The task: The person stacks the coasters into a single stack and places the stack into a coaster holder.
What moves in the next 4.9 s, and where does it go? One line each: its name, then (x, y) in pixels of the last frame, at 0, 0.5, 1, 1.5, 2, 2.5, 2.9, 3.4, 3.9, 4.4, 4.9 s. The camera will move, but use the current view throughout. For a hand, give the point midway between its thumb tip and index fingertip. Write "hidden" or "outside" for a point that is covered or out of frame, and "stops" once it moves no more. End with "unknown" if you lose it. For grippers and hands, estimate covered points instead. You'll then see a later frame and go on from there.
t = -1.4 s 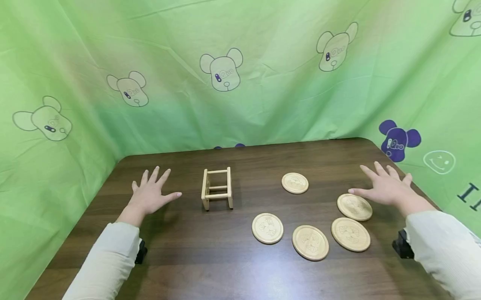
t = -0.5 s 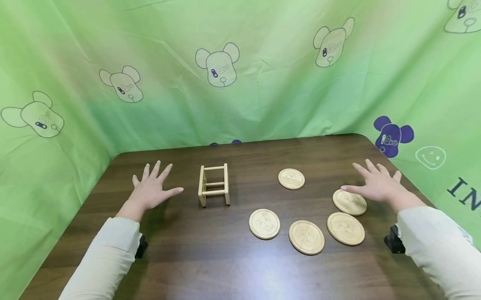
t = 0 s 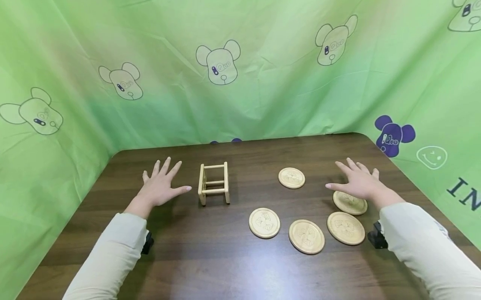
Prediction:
round wooden coaster: (292, 178) (292, 178) (292, 178) (292, 178) (291, 177) (291, 177) (291, 177) (292, 179) (294, 188) (296, 194) (296, 194)
right hand: (344, 173) (325, 172) (313, 174) (304, 176) (299, 178) (298, 177) (299, 178) (300, 179) (303, 188) (304, 194) (304, 195)

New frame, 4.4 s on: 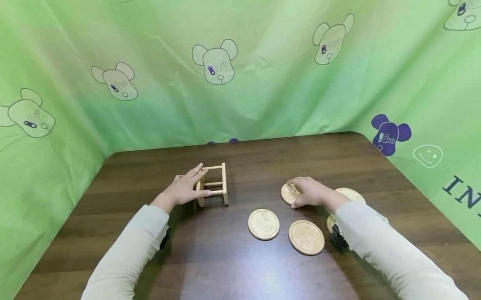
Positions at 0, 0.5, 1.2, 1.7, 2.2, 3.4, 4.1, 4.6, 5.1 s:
round wooden coaster: (349, 200) (349, 200) (349, 200) (349, 200) (349, 200) (349, 202) (347, 201) (344, 199) (334, 196)
right hand: (302, 194) (303, 195) (310, 189) (322, 188) (336, 192) (349, 197) (348, 197) (346, 196) (337, 194)

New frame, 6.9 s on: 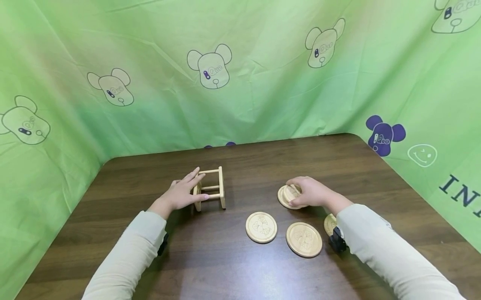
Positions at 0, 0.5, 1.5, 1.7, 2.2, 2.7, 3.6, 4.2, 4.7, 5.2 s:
round wooden coaster: (342, 229) (342, 229) (342, 229) (342, 229) (342, 229) (342, 229) (342, 229) (342, 230) (340, 227) (329, 217)
right hand: (302, 193) (299, 193) (296, 193) (298, 192) (309, 194) (325, 202) (342, 223) (346, 229) (344, 226) (334, 216)

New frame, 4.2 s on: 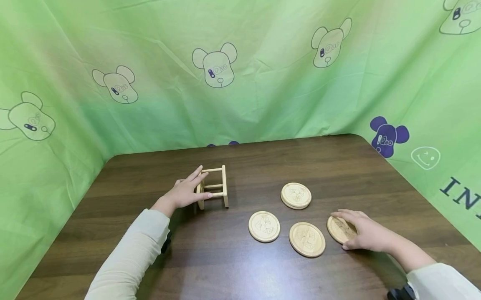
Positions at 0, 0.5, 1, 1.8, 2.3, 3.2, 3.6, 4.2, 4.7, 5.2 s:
round wooden coaster: (345, 231) (343, 228) (333, 217) (319, 205) (313, 200) (301, 195) (298, 192) stops
right hand: (350, 230) (347, 227) (337, 216) (325, 205) (318, 200) (309, 194) (305, 194) (303, 194) (303, 192) (307, 194)

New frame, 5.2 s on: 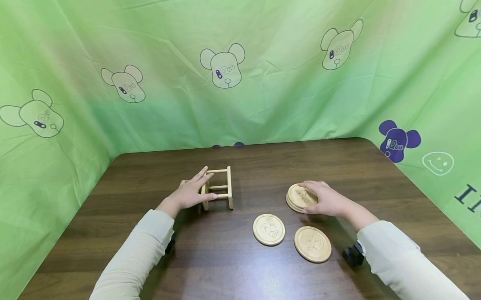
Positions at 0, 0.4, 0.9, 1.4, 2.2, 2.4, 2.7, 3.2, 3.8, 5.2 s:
round wooden coaster: (313, 244) (313, 244) (313, 244) (313, 244) (313, 244) (313, 245) (313, 245) (313, 244) (312, 243) (312, 202)
right hand: (314, 198) (318, 205) (321, 215) (321, 224) (319, 241) (319, 244) (320, 246) (320, 246) (320, 243) (319, 203)

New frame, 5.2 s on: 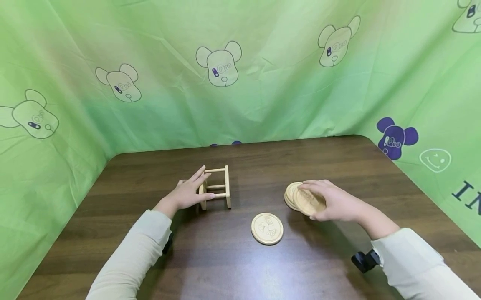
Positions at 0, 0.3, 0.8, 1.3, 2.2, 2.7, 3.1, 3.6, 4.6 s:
round wooden coaster: (310, 201) (308, 195) (305, 193) (303, 193) stops
right hand: (318, 202) (315, 195) (313, 193) (311, 192) (309, 191) (308, 195) (302, 202) (294, 212) (281, 227)

